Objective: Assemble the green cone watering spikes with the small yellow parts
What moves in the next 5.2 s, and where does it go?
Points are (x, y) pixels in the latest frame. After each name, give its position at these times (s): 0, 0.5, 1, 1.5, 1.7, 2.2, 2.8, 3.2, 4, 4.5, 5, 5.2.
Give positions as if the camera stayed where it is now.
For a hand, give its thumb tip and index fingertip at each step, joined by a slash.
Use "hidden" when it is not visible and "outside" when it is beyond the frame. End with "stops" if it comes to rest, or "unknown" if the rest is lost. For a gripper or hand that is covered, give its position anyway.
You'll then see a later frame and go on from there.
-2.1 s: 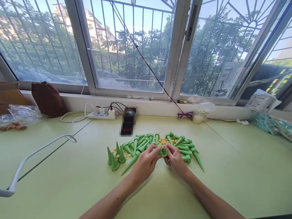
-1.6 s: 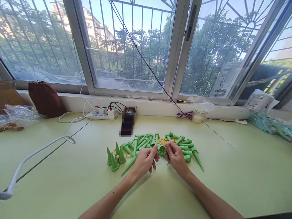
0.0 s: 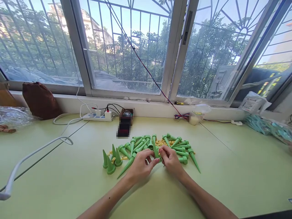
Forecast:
green cone watering spike: (156, 152) (156, 152) (157, 151) (158, 154) (158, 156) (157, 154) (161, 150) (158, 156) (158, 155) (157, 152) (157, 158) (158, 161)
left hand: (160, 159)/(155, 164) (159, 157)/(158, 158) (157, 156)/(160, 150) (159, 149)/(161, 168) (159, 151)/(160, 168) (158, 160)/(154, 163) (156, 151)/(153, 156) (159, 150)/(158, 163) (156, 157)/(162, 152) (156, 148)/(156, 165) (158, 152)/(155, 163) (160, 156)/(152, 163)
right hand: (159, 148)/(161, 157) (159, 148)/(161, 155) (161, 146)/(162, 153) (160, 149)/(162, 155) (160, 148)/(162, 156) (159, 149)/(162, 157) (163, 144)/(165, 151) (160, 149)/(161, 156) (159, 148)/(160, 156) (161, 147)/(162, 154) (159, 148)/(162, 156) (159, 149)/(162, 157)

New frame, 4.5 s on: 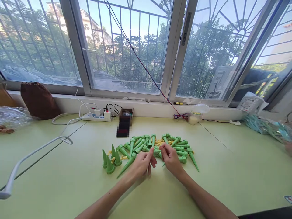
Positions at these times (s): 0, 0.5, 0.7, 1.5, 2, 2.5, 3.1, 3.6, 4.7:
green cone watering spike: (156, 152) (157, 157) (157, 160) (158, 156) (159, 152) (157, 157) (155, 152) (156, 152) (153, 156)
left hand: (155, 147)/(156, 165) (157, 151)/(154, 162) (159, 156)/(151, 162) (155, 158)/(161, 151) (155, 152)/(155, 151) (159, 151)/(158, 163) (157, 159)/(154, 163) (157, 156)/(154, 164) (158, 151)/(154, 160)
right hand: (160, 146)/(161, 154) (158, 148)/(161, 156) (158, 148)/(161, 156) (157, 149)/(161, 157) (161, 145)/(163, 152) (159, 148)/(162, 157) (158, 149)/(161, 157) (157, 149)/(161, 158) (154, 153)/(158, 159)

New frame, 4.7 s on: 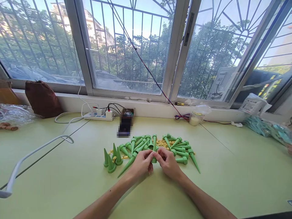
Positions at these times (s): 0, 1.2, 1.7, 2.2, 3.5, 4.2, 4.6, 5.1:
green cone watering spike: (154, 156) (154, 155) (154, 159) (151, 164) (151, 170) stops
small yellow valve: hidden (158, 157) (159, 164) (157, 171) stops
left hand: (158, 151)/(155, 160) (155, 151)/(155, 153) (155, 160)/(156, 151) (152, 164)/(155, 159) (153, 153)/(153, 160) (153, 154)/(152, 160) (153, 154)/(153, 160) (155, 158)/(156, 162)
right hand: (155, 153)/(159, 159) (154, 152)/(156, 155) (156, 150)/(157, 156) (156, 150)/(157, 158) (158, 152)/(158, 155) (158, 155)/(156, 152) (159, 154)/(156, 150) (160, 153)/(157, 150)

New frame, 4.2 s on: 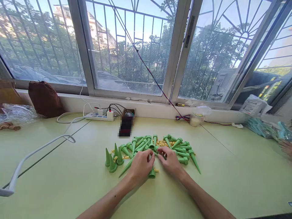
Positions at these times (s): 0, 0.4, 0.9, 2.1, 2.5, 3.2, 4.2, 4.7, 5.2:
left hand: (154, 154)/(153, 160) (154, 154)/(153, 160) (156, 158)/(156, 163) (156, 158)/(156, 164) (156, 158)/(157, 164) (157, 159)/(157, 165) (157, 160)/(156, 167) stops
right hand: (159, 155)/(157, 153) (160, 154)/(157, 151) (160, 154)/(158, 150) (164, 149)/(162, 142) (165, 150)/(163, 142) (166, 150)/(164, 140) (164, 151)/(163, 146) stops

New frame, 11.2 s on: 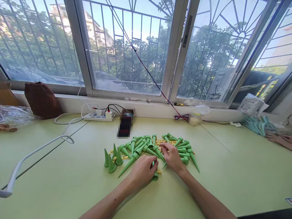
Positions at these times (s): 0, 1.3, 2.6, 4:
green cone watering spike: (155, 173) (156, 174) (156, 173) (154, 167)
small yellow valve: (159, 172) (160, 172) (160, 170) (159, 164)
small yellow part: (160, 145) (159, 147) (158, 148) (157, 153)
left hand: (156, 162)/(155, 170) (156, 165)/(154, 172) (155, 164)/(156, 171) (158, 157)/(158, 163)
right hand: (162, 146)/(158, 146) (159, 149)/(158, 150) (158, 150)/(158, 153) (157, 152)/(157, 153)

